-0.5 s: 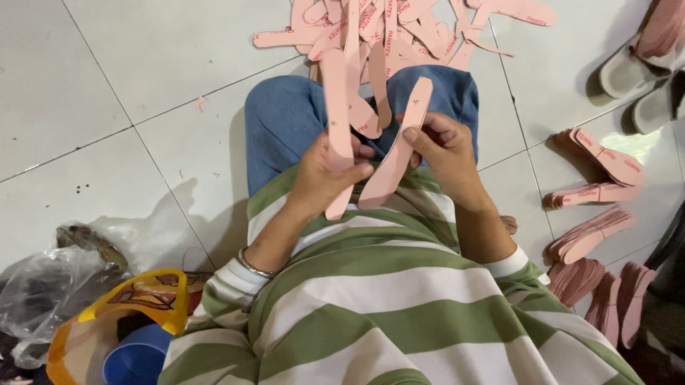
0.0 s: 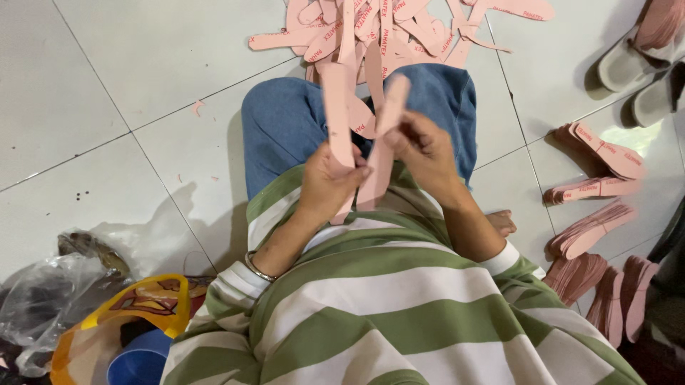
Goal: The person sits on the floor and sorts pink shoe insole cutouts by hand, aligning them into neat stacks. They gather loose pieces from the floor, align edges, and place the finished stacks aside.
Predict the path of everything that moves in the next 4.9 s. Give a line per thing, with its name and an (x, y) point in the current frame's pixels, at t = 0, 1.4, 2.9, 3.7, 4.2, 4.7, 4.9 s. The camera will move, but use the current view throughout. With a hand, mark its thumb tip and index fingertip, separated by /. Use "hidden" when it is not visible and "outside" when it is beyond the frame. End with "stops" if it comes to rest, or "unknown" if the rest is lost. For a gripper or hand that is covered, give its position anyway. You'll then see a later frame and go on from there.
pink insole cutout: (339, 139) (374, 203) (374, 207) (375, 205) (365, 205) (392, 216) (378, 217)
pink insole cutout: (382, 144) (374, 203) (374, 207) (375, 205) (365, 205) (391, 218) (378, 217)
left hand: (367, 169)/(355, 151) (355, 234)/(368, 207) (349, 224)/(369, 206) (347, 223)/(373, 202) (339, 234)/(366, 207) (366, 235)/(389, 213) (362, 249)/(381, 217)
right hand: (387, 142)/(385, 116) (418, 304)/(451, 267) (409, 303)/(446, 263) (410, 300)/(448, 261) (411, 300)/(447, 259) (419, 297)/(451, 263) (430, 289)/(452, 264)

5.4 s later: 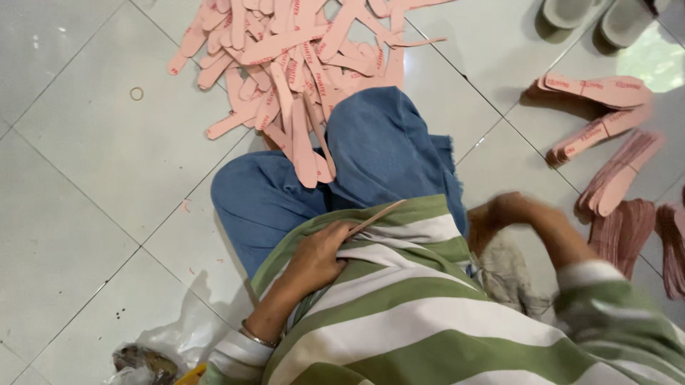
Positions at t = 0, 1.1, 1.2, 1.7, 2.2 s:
pink insole cutout: (355, 230) (312, 211) (245, 198) (259, 157) (261, 149)
pink insole cutout: (355, 230) (312, 211) (245, 198) (259, 157) (261, 149)
left hand: (347, 260)/(357, 228) (324, 236)/(314, 206) (267, 196)/(251, 177) (260, 165)/(252, 145) (263, 161)/(254, 142)
right hand: (486, 214)/(492, 212) (380, 91)/(385, 83) (379, 90)/(387, 83) (325, 35)/outside (317, 26)/outside

